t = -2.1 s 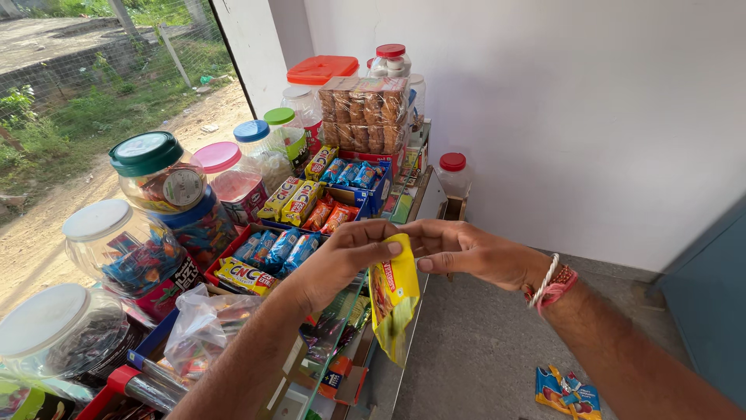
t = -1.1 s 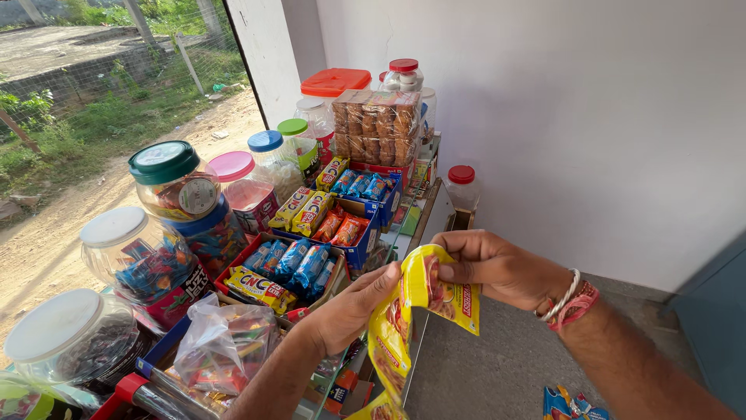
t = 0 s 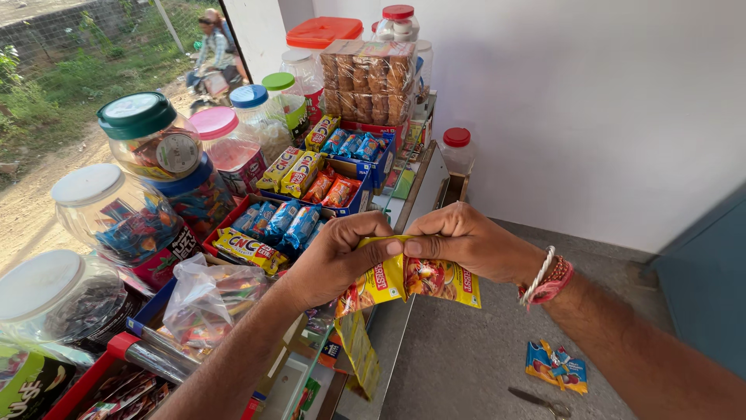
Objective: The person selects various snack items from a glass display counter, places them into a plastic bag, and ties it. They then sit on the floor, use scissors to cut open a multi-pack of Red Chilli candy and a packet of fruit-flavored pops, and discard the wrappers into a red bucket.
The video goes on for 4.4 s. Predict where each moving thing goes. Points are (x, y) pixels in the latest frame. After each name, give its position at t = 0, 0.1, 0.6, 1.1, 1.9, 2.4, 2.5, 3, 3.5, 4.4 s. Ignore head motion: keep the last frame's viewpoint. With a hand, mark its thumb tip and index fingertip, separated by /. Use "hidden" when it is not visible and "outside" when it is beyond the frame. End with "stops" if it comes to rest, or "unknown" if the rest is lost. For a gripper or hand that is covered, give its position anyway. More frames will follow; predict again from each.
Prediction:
strip of yellow spice sachets: (364, 303) (366, 299) (374, 286) (370, 266) (355, 261) (347, 262) (344, 263) (323, 279) (262, 322) (208, 396)
single yellow spice sachet: (443, 278) (443, 277) (459, 273) (444, 252) (433, 242) (422, 238) (419, 236) (406, 238) (405, 218) (232, 245)
left hand: (397, 247)/(388, 260) (398, 246)/(391, 257) (413, 255)/(398, 263) (405, 210)/(409, 224) (383, 231)/(357, 226) (375, 232)/(361, 229) (373, 230)/(362, 226) (356, 242)/(334, 238) (245, 228)/(247, 246) (182, 296)/(179, 279)
right hand: (408, 249)/(402, 261) (409, 246)/(402, 259) (426, 251)/(425, 258) (422, 218)/(410, 228) (405, 227)/(398, 229) (394, 226)/(389, 231) (392, 225)/(389, 228) (384, 239)/(381, 235) (393, 206)/(389, 213) (230, 236)/(218, 226)

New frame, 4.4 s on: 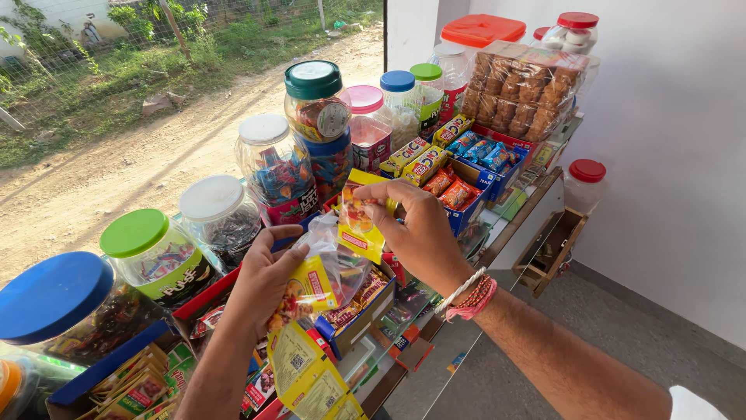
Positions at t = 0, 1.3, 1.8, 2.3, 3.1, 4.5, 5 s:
strip of yellow spice sachets: (303, 338) (296, 334) (292, 330) (295, 337) (327, 290) outside outside
single yellow spice sachet: (366, 216) (322, 237) (323, 257) (322, 254) hidden hidden hidden
clear plastic bag of snacks: (338, 266) (325, 272) (328, 275) (329, 279) (325, 255) stops
left hand: (306, 246)/(302, 229) (276, 229)/(281, 239) (277, 229)/(279, 237) (279, 236)/(282, 246) (244, 216)/(259, 223) outside/(371, 412) outside
right hand: (367, 207)/(359, 195) (337, 252)/(318, 232) (336, 247)/(328, 238) (335, 281)/(336, 255) (356, 398)/(344, 312) outside/(413, 415) outside

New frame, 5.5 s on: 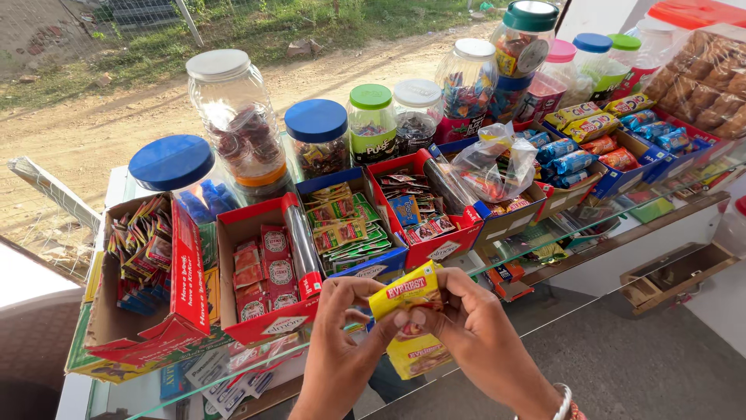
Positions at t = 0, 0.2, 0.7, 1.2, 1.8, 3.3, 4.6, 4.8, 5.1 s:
strip of yellow spice sachets: (410, 317) (412, 341) (404, 345) (416, 359) (413, 358) (350, 304) (344, 304) (344, 304) hidden
left hand: (403, 314)/(378, 285) (402, 313)/(383, 306) (380, 301)/(383, 303) (406, 330)/(405, 319) (389, 369)/(403, 353) (335, 336)/(325, 323) (499, 281)/(503, 266) (542, 237)/(546, 217) (535, 180)/(532, 160)
right hand: (411, 311)/(408, 286) (413, 322)/(408, 302) (409, 347)/(417, 310) (420, 353)/(423, 338) (426, 345)/(414, 352) (361, 298)/(372, 286) (507, 254)/(500, 249) (549, 227)/(545, 216) (568, 197)/(564, 180)

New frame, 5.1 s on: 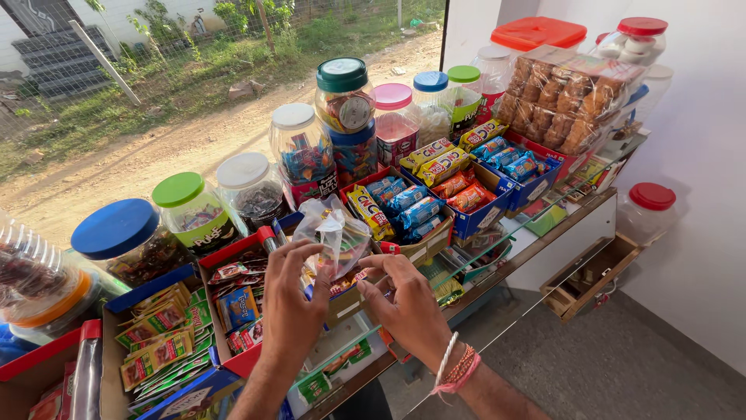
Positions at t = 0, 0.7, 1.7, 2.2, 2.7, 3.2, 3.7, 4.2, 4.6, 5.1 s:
clear plastic bag of snacks: (332, 239) (334, 228) (380, 208) (422, 210) (460, 219) (447, 210) (447, 208) (430, 205) (430, 208) (422, 204)
left hand: (326, 269)/(317, 248) (300, 190)/(296, 203) (336, 157)/(322, 158) (420, 177)/(401, 180) (421, 172)/(400, 167) (454, 151)/(464, 152) (447, 177)/(451, 160) (437, 162)/(425, 160) (426, 162)/(418, 161) (402, 156)/(391, 167)
right hand: (361, 285)/(361, 261) (357, 195)/(360, 188) (400, 158)/(388, 152) (448, 140)/(431, 141) (482, 155)/(466, 155) (467, 140)/(454, 141) (453, 153)/(450, 159) (446, 172)/(438, 153) (444, 165)/(442, 151) (456, 166)/(457, 162)

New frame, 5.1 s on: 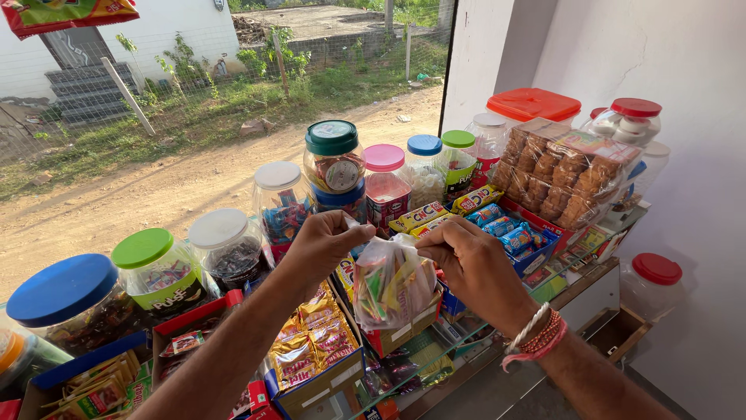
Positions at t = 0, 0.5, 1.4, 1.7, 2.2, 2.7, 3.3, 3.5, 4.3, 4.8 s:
clear plastic bag of snacks: (393, 283) (390, 291) (357, 304) (284, 271) (204, 215) (192, 221) (210, 215) (213, 207) stops
left hand: (371, 230)/(360, 240) (389, 254)/(378, 240) (349, 252)/(338, 241) (276, 221)/(269, 213) (165, 182)/(153, 176) (171, 180)/(162, 174) (225, 203)/(192, 173) (222, 235)/(198, 190) (250, 239)/(234, 200) (346, 303)/(345, 260)
right hand: (426, 252)/(427, 246) (411, 257)/(407, 250) (348, 277)/(365, 230) (282, 276)/(316, 220) (195, 236)/(230, 187) (215, 218)/(228, 199) (227, 212)/(240, 213) (227, 211)/(238, 211) (247, 227)/(251, 198) (342, 291)/(347, 261)

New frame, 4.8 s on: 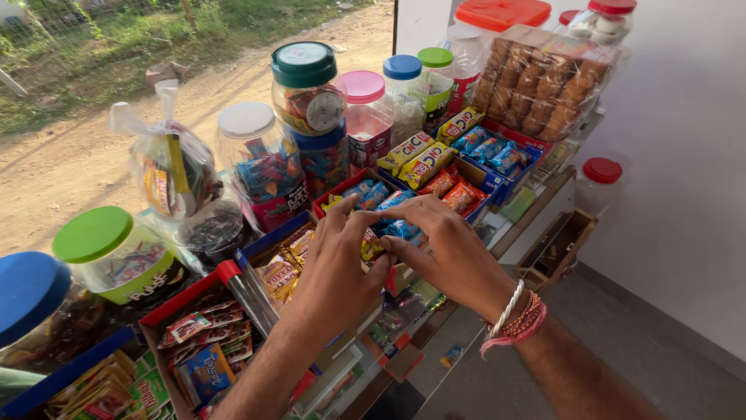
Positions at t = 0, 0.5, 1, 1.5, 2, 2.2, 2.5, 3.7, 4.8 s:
left hand: (385, 255)/(375, 211) (483, 303)/(470, 251) (504, 371)/(478, 314) outside outside outside outside outside outside
right hand: (384, 244)/(380, 212) (482, 280)/(477, 249) (500, 347)/(488, 309) outside outside outside outside outside outside

